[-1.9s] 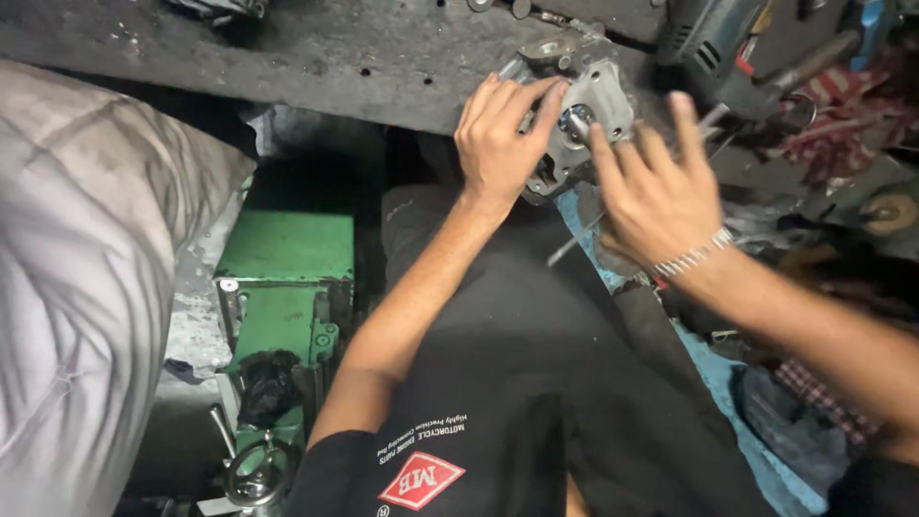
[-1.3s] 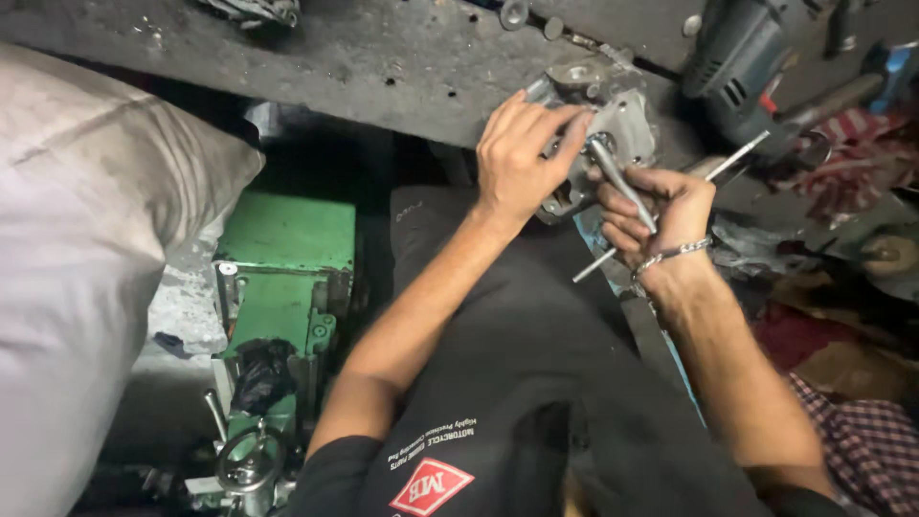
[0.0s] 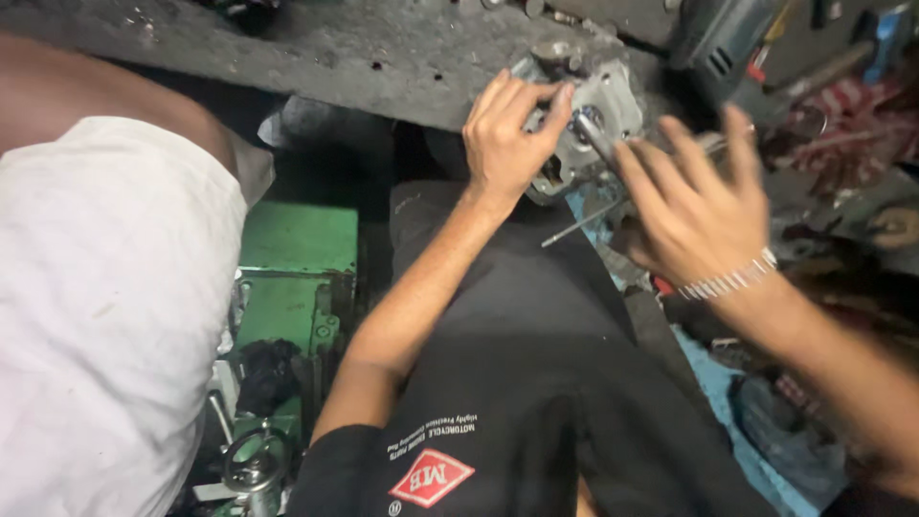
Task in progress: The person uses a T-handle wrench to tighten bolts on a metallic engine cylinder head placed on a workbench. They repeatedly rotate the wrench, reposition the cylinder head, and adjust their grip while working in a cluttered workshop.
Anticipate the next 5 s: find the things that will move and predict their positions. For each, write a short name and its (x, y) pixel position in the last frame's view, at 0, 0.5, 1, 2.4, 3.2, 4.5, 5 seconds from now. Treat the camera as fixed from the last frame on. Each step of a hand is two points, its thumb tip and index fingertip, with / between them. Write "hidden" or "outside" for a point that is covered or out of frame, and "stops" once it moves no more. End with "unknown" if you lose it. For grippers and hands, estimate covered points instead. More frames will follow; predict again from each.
metal engine cylinder head: (577, 122) (571, 113) (577, 117) (578, 107) (582, 98) stops
right hand: (641, 209)/(651, 134) (602, 178)/(607, 154) (633, 212)/(628, 130) (601, 193)/(618, 150) (611, 181)/(616, 118) (624, 149)/(605, 139) (617, 186)/(613, 112)

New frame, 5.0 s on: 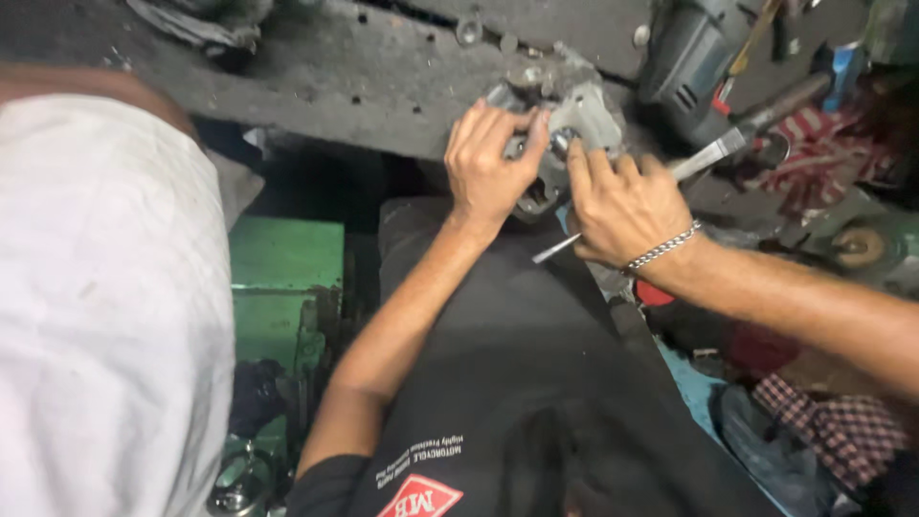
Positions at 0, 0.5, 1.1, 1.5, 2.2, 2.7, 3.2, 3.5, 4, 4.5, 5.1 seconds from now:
metal engine cylinder head: (557, 132) (561, 138) (560, 135) (559, 136) (544, 127) (527, 129) (534, 167) (545, 176) (533, 170) (511, 118) (539, 120)
steel T-handle wrench: (596, 184) (602, 187) (598, 188) (599, 189) (769, 192) (743, 154) (705, 208) (694, 234) (702, 214) (734, 170) (800, 149)
left hand: (542, 116)/(529, 124) (546, 119)/(531, 125) (545, 120)/(531, 128) (541, 118)/(526, 128) (527, 88)/(514, 80) (598, 58)/(595, 48) (595, 85)/(606, 79) (592, 90)/(602, 81) (602, 96)/(612, 91) (472, 87)/(453, 71) outside
right hand: (593, 213)/(586, 142) (597, 173)/(580, 172) (592, 198)/(595, 155) (612, 152)/(565, 167) (758, 231)/(729, 228) (701, 171)/(741, 143) (674, 205)/(743, 209) (665, 236)/(714, 241) (673, 210)/(729, 218) (689, 176)/(763, 146) (762, 127)/(791, 112)

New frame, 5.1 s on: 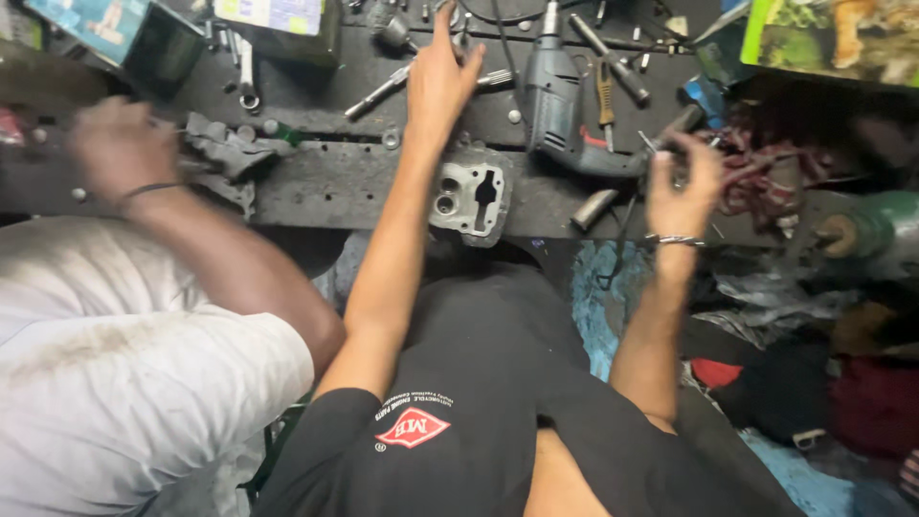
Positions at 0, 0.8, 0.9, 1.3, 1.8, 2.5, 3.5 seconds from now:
metal engine cylinder head: (468, 194) (459, 192) (461, 192) (465, 191) (460, 190) stops
small steel engine valve: (462, 36) (418, 147) (427, 147) (417, 142) (412, 143) (454, 258) (455, 199)
left hand: (483, 44)/outside (423, 184)/(422, 168) (427, 183)/(425, 166) (426, 177)/(421, 162) (425, 176)/(418, 160) (450, 240)/(469, 234) (443, 249)/(408, 189)
right hand: (656, 156)/(671, 138) (458, 237)/(457, 210) (462, 235)/(462, 205) (462, 238)/(455, 204) (450, 246)/(447, 214) (464, 244)/(454, 220) (462, 200)/(461, 191)

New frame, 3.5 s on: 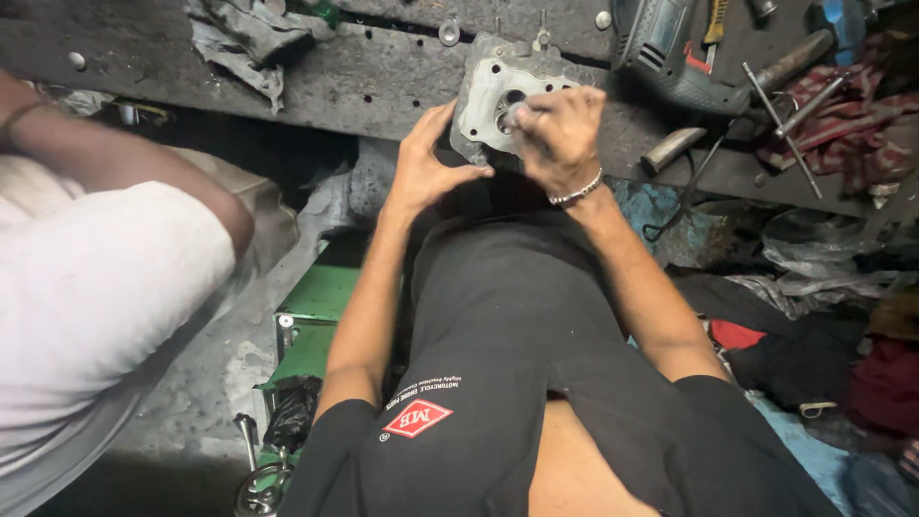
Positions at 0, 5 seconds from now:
metal engine cylinder head: (517, 103) (574, 66)
left hand: (491, 174)/(461, 98) (560, 119)/(561, 27)

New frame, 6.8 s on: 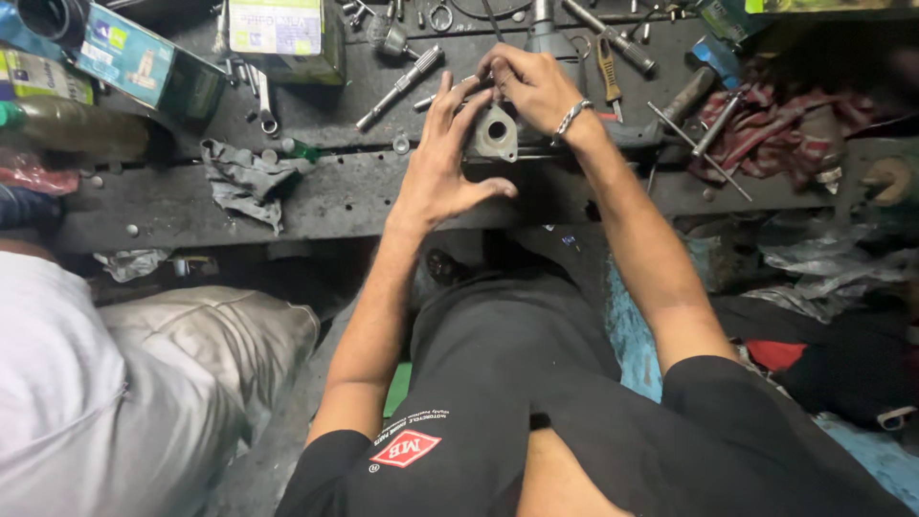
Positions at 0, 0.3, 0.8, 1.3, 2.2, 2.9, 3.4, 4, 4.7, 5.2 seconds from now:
metal engine cylinder head: (497, 132) (496, 130) (498, 129) (493, 124) (488, 125) (490, 120) (454, 163) (467, 218) (481, 212) (478, 219)
left hand: (509, 188)/(488, 96) (504, 178)/(489, 89) (506, 186)/(485, 94) (499, 185)/(482, 92) (503, 185)/(475, 92) (500, 178)/(482, 85) (441, 193)/(417, 167) (424, 245)/(447, 237) (429, 242)/(457, 233) (457, 252)/(409, 226)
right hand: (488, 59)/(486, 67) (491, 54)/(492, 53) (491, 57)/(488, 65) (488, 55)/(481, 66) (485, 55)/(479, 72) (487, 58)/(479, 64) (461, 132)/(461, 123) (461, 247)/(459, 234) (458, 204)/(453, 184) (577, 128)/(570, 131)

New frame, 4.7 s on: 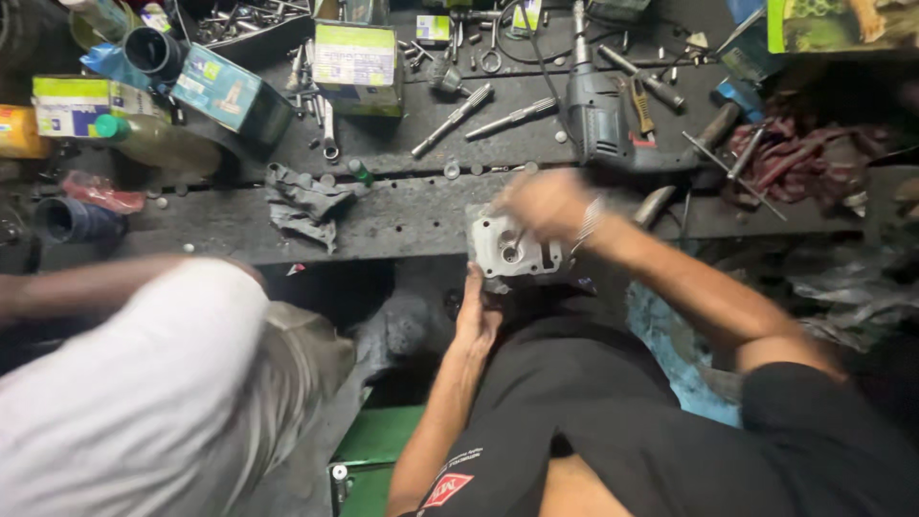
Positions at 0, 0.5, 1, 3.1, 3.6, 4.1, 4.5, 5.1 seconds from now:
metal engine cylinder head: (517, 241) (516, 247) (505, 251) (516, 214) stops
steel T-handle wrench: (745, 154) (745, 154) (745, 154) (470, 294) (514, 289) (536, 285) (573, 290) (523, 264)
small steel engine valve: hidden hidden (496, 77) (509, 95) stops
red and white striped rag: (801, 158) (801, 158) (801, 158) (877, 155) (729, 253) (592, 303) (616, 295) (785, 232)
left hand: (470, 267)/(494, 261) (500, 276)/(452, 252) (510, 299)/(441, 241) (462, 302)/(484, 298) (536, 296)/(546, 278) (555, 293)/(577, 285) (604, 295)/(618, 260) (546, 247)/(544, 258)
right hand: (519, 218)/(515, 199) (619, 156)/(611, 159) (498, 77)/(495, 70) outside (825, 264)/(810, 237) (595, 326)/(593, 289) (596, 280)/(606, 278) (834, 234)/(880, 215)

